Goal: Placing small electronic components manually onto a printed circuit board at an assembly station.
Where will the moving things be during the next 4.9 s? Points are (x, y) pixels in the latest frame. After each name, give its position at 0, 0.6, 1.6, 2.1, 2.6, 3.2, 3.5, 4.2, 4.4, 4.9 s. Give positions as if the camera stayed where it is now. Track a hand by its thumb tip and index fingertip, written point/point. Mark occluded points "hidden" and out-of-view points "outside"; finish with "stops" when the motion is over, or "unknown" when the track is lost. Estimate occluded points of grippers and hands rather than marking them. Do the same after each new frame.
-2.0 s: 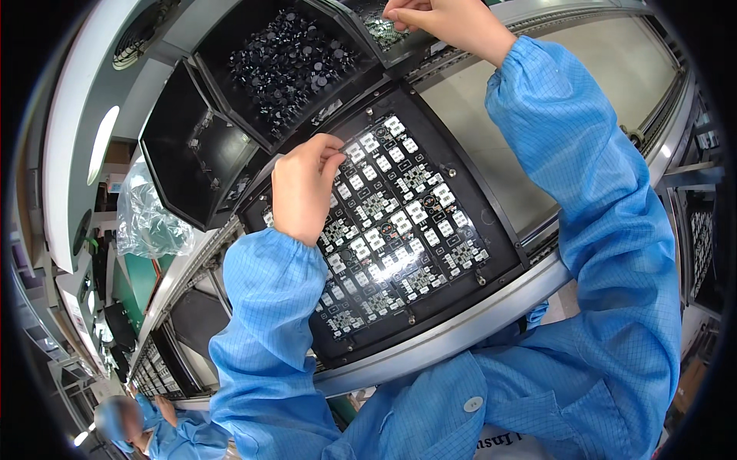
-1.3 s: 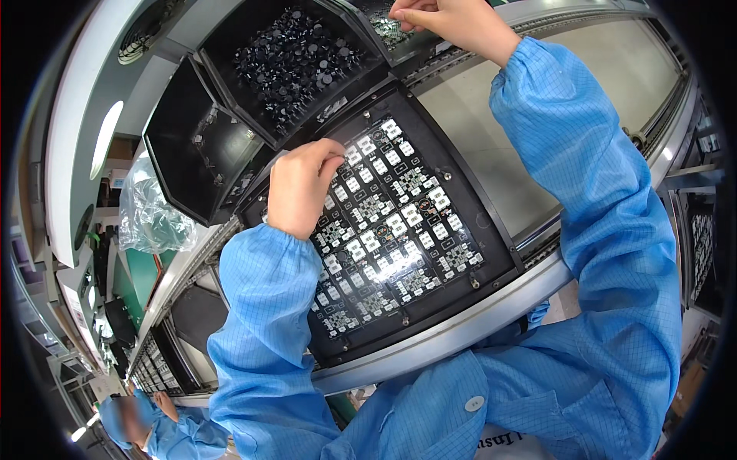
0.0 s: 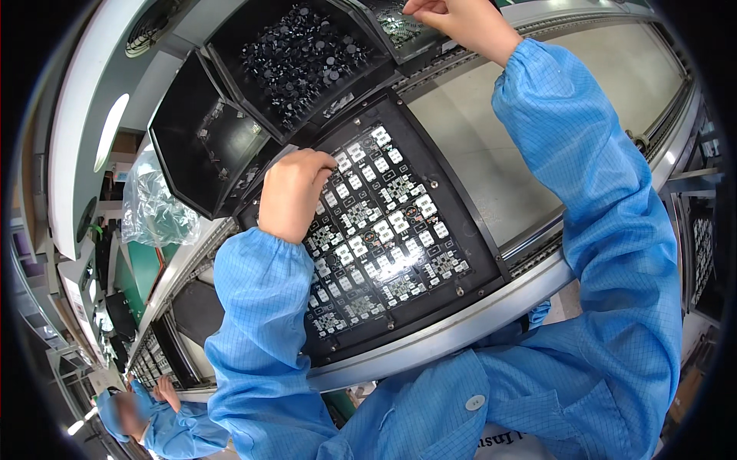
left hand: (326, 174)/(329, 165) (325, 73)/(324, 81) (351, 55)/(352, 56) (351, 9)/outside (352, 217)/(348, 196) (397, 240)/(391, 225) (394, 243)/(391, 226) (391, 257)/(402, 228) (391, 249)/(406, 217) (360, 141)/(359, 131)
right hand: (422, 14)/(417, 12) (394, 216)/(383, 212) (413, 230)/(397, 218) outside outside outside outside outside outside outside

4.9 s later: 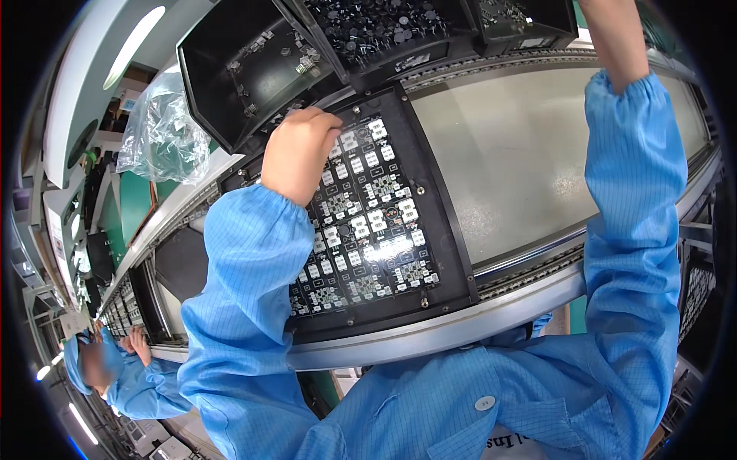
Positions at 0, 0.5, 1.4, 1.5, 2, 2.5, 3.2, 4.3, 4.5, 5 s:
black carrier tray loaded with a circuit board panel: (333, 219) (333, 219) (333, 219) (333, 219) (333, 219) (333, 219) (333, 219) (333, 219) (333, 219) (301, 246)
left hand: (334, 135)/(336, 125) (327, 137)/(337, 116) (334, 143)/(336, 131) (343, 142)/(343, 130) (339, 147)/(342, 139) (337, 150)/(344, 137) (361, 82)/(379, 68) (289, 215)/(297, 191) (299, 245)/(312, 225) (345, 245)/(348, 231)
right hand: outside (365, 135)/(354, 124) outside outside outside (505, 23)/(499, 18) outside (378, 239)/(375, 232) (377, 241)/(375, 234) (394, 208)/(377, 188)

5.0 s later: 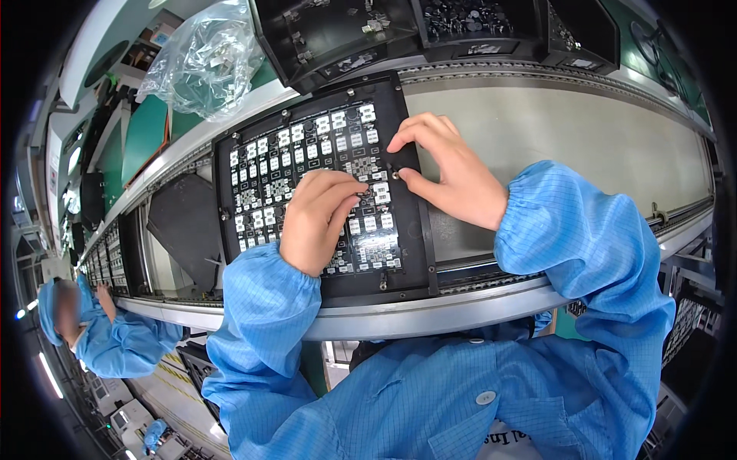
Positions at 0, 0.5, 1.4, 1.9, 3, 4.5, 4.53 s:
black carrier tray loaded with a circuit board panel: (311, 193) (317, 185) (305, 188) (286, 198) (635, 111) stops
black slotted carrier tray: hidden hidden (269, 403) (351, 419) (673, 179) (639, 143) (638, 142)
left hand: (354, 202)/(360, 188) (358, 191)/(363, 178) (171, 279)/(152, 239) (271, 429)/(251, 427) unknown
right hand: (408, 175)/(398, 151) (419, 167)/(409, 146) (397, 150)/(403, 138) (382, 181)/(373, 153) (701, 187)/(690, 183) (714, 188)/(708, 183) unknown

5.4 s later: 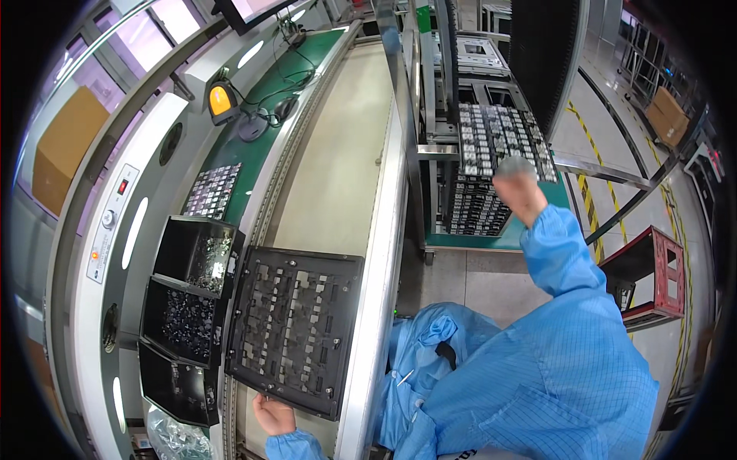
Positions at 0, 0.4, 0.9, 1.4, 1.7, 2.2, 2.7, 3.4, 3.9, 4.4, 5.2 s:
black and white circuit board panel: (503, 141) (509, 163) (375, 176) (250, 158) (248, 162) (240, 232) (293, 339) (292, 314) (287, 328) (292, 333) (292, 335)
left hand: (257, 393)/(262, 385) (256, 397)/(260, 383) (265, 411)/(259, 395) (269, 417)/(261, 403) (268, 421)/(262, 406) (283, 397)/(258, 373) (260, 391)/(262, 378) (285, 403)/(272, 390) (339, 395)/(310, 377) (349, 402)/(312, 382) (246, 371)/(229, 363)
right hand: (512, 173)/(501, 176) (516, 207)/(507, 214) (408, 253)/(390, 248) (280, 171)/(277, 179) (278, 174)/(273, 184) (302, 285)/(294, 294) (338, 200)/(318, 222) (322, 269)/(300, 243) (328, 269)/(301, 250) (350, 338)/(328, 336) (354, 280)/(334, 272)

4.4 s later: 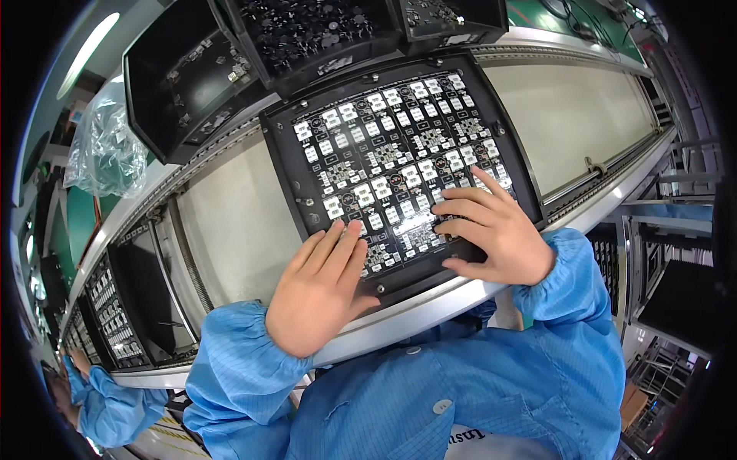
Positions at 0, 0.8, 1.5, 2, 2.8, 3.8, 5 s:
black slotted carrier tray: (400, 178) (395, 177) (386, 178) (384, 176) (401, 164) stops
black and white circuit board panel: (400, 172) (394, 173) (386, 175) (384, 175) (402, 161) stops
left hand: (365, 303)/(360, 246) (288, 140)/(279, 110) (293, 153)/(293, 125) (266, 196)/(253, 153) (346, 143)/(361, 104) (323, 81)/(330, 70) (317, 123)/(322, 103)
right hand: (453, 260)/(445, 234) (512, 222)/(511, 193) (376, 100)/(365, 92) (430, 85)/(415, 72) (385, 22)/(384, 19) (411, 14)/(407, 10) (348, 121)/(349, 117)

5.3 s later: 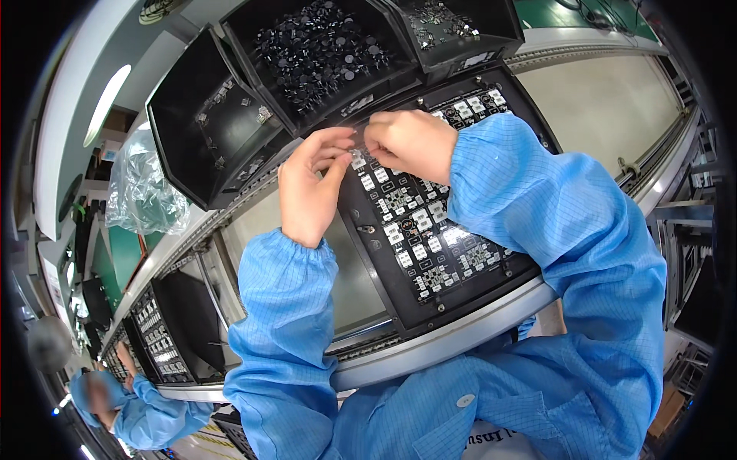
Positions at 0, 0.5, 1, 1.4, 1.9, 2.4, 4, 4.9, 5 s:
left hand: (348, 159)/(349, 134) (359, 152)/(370, 127) (354, 157)/(367, 136) (353, 180)/(360, 166) (355, 95)/(359, 92) (347, 67)/(344, 66) (362, 229)/(367, 197) (359, 233)/(380, 209) (353, 234)/(371, 212)
right hand: (377, 156)/(378, 149) (387, 83)/(391, 78) (426, 4)/(427, 8) (406, 47)/(396, 39) (425, 34)/(425, 30) (430, 29)/(429, 30) (400, 36)/(399, 39) (421, 52)/(409, 53) (413, 53)/(403, 54)

